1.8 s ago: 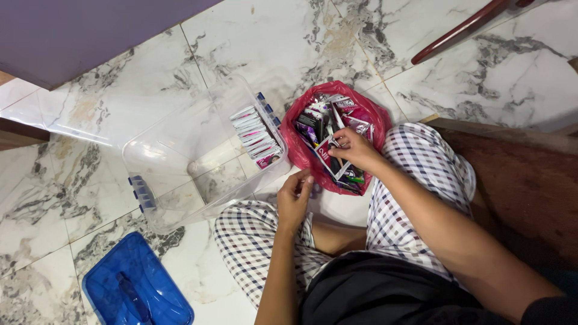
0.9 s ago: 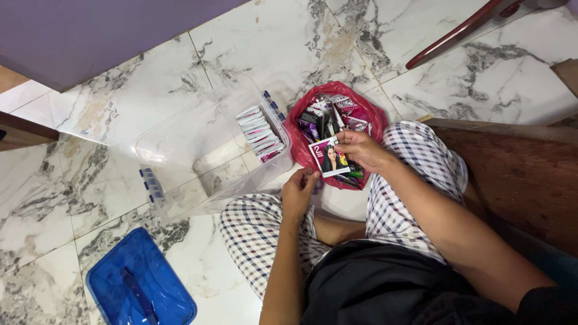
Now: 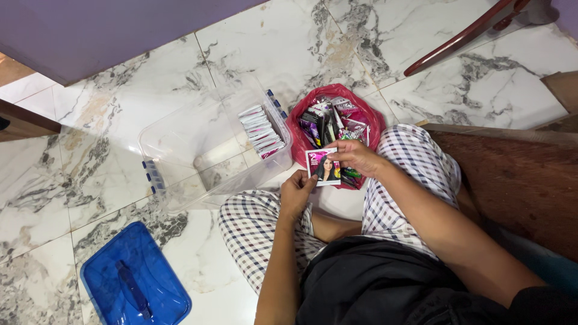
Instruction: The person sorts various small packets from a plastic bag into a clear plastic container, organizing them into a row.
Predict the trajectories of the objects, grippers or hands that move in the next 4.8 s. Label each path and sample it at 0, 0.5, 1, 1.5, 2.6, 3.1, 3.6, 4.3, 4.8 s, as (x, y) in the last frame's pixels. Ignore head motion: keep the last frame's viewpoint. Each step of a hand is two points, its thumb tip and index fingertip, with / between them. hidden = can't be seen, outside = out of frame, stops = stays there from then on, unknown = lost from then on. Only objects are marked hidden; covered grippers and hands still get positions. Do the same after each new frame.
pink sachet with woman's portrait: (323, 167) (323, 167) (325, 168) (326, 179) (316, 181) (271, 131) (259, 134) (272, 151) (275, 155)
left hand: (316, 177)/(313, 182) (312, 174)/(312, 179) (311, 174)/(314, 179) (307, 171)/(310, 173) (311, 177)/(308, 175) (256, 136)/(257, 132) (248, 136)/(247, 131) (263, 154)/(262, 152) (270, 161)/(270, 157)
right hand: (329, 155)/(324, 151) (331, 156)/(328, 155) (330, 154)/(328, 157) (323, 165)/(321, 167) (324, 159)/(319, 164) (332, 143)/(326, 149) (330, 145)/(325, 152) (327, 145)/(322, 152) (325, 145)/(320, 152)

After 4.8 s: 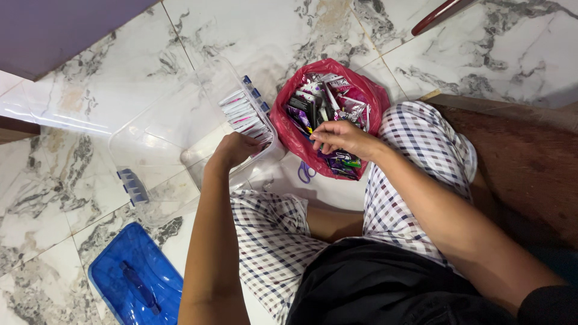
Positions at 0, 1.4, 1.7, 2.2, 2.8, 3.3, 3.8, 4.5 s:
pink sachet with woman's portrait: (263, 144) (265, 148) (267, 147) (262, 152) (253, 150) (245, 149) stops
left hand: (258, 150)/(259, 144) (261, 153)/(263, 151) (265, 154)/(263, 154) (260, 146)/(260, 148) (259, 105)/(250, 92) (338, 151)/(335, 135) (342, 152)/(339, 129) (309, 84)/(304, 75)
right hand: (317, 136)/(313, 142) (316, 137)/(311, 143) (316, 137)/(311, 143) (317, 138)/(312, 143) (334, 116)/(330, 118) (353, 116)/(351, 109) (343, 123)/(340, 111) (346, 84)/(349, 64)

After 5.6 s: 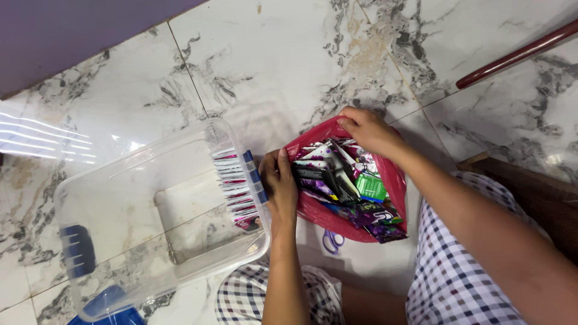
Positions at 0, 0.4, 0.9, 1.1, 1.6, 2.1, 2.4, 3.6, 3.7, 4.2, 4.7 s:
pink sachet with woman's portrait: hidden hidden hidden hidden hidden hidden hidden (364, 148) (364, 148) (363, 149) (354, 171)
red plastic bag of sachets: (341, 179) (348, 182) (347, 183) (349, 184) (340, 175) (332, 169) stops
left hand: (282, 150)/(283, 155) (282, 150)/(283, 143) (282, 150)/(285, 142) (285, 151)/(286, 145) (318, 180)/(298, 170) (309, 206)/(298, 203) (301, 207)/(291, 201) (335, 195)/(336, 185) (334, 194)/(334, 184) (332, 193)/(333, 184) (366, 199)/(337, 179)
right hand: (339, 122)/(340, 122) (365, 132)/(365, 126) (365, 118)/(362, 124) (365, 122)/(363, 120) (369, 167)/(375, 136) (387, 148)/(377, 124) (401, 135)/(397, 117) (368, 160)/(364, 141) (370, 160)/(365, 141) (369, 158)/(366, 141) (353, 160)/(352, 152)

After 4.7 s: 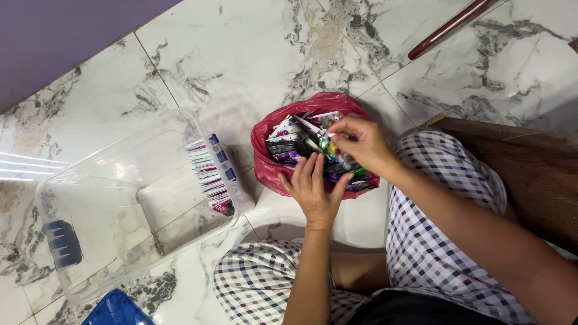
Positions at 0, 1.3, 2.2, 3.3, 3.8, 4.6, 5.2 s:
pink sachet with woman's portrait: (334, 148) (328, 155) (331, 155) (174, 208) (207, 204) (214, 202) (217, 204)
left hand: (347, 173)/(318, 157) (324, 167)/(308, 159) (323, 172)/(314, 170) (161, 211)/(155, 203) (189, 202)/(187, 194) (209, 202)/(211, 194) (215, 203)/(218, 195)
right hand: (332, 138)/(330, 131) (334, 149)/(329, 139) (334, 143)/(329, 141) (332, 159)/(323, 160) (329, 160)/(322, 163) (322, 168)/(317, 170) (320, 170)/(314, 171)

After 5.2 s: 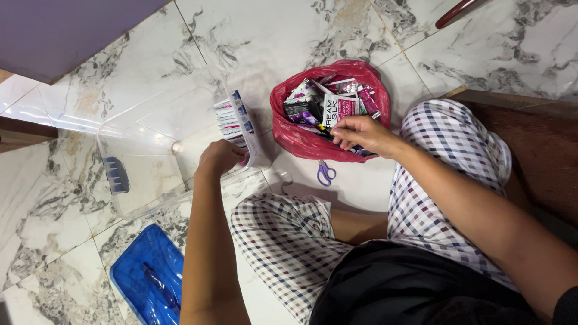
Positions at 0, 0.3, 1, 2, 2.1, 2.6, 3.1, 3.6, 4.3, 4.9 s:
white and pink Cream Silk sachet: (340, 109) (340, 109) (340, 109) (340, 109) (340, 109) (345, 117) (349, 114) (350, 118) (340, 167) (350, 175)
left hand: (241, 159)/(244, 153) (242, 160)/(244, 153) (242, 160)/(242, 154) (222, 123)/(217, 127) (214, 121)/(212, 122) (286, 140)/(281, 133) (322, 161)/(318, 156) (324, 162)/(318, 158) (333, 171)/(333, 167) (334, 172)/(338, 168)
right hand: (336, 133)/(331, 135) (336, 134)/(331, 137) (334, 135)/(330, 138) (343, 123)/(337, 126) (345, 119)/(340, 123) (352, 115)/(353, 104) (351, 125)/(351, 95) (356, 120)/(356, 116) (350, 159)/(348, 160) (354, 151)/(348, 146)

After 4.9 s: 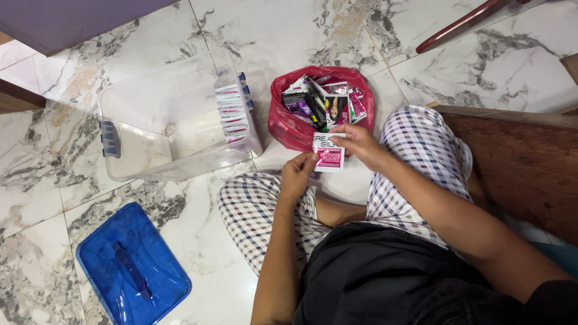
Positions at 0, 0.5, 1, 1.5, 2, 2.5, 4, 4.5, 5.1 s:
white and pink Cream Silk sachet: (329, 153) (313, 135) (219, 124) (230, 138) (240, 137) (245, 139) (242, 132) stops
left hand: (315, 156)/(319, 156) (274, 150)/(276, 144) (186, 127)/(185, 125) (192, 122)/(189, 123) (207, 122)/(204, 130) (205, 118)/(204, 129) (223, 125)/(213, 117) (282, 150)/(277, 142) (285, 149)/(279, 142)
right hand: (334, 140)/(329, 137) (321, 123)/(318, 122) (221, 115)/(221, 111) (231, 129)/(229, 130) (250, 132)/(252, 134) (255, 134)/(257, 133) (318, 91)/(316, 85) (328, 117)/(330, 92) (328, 119)/(333, 92)

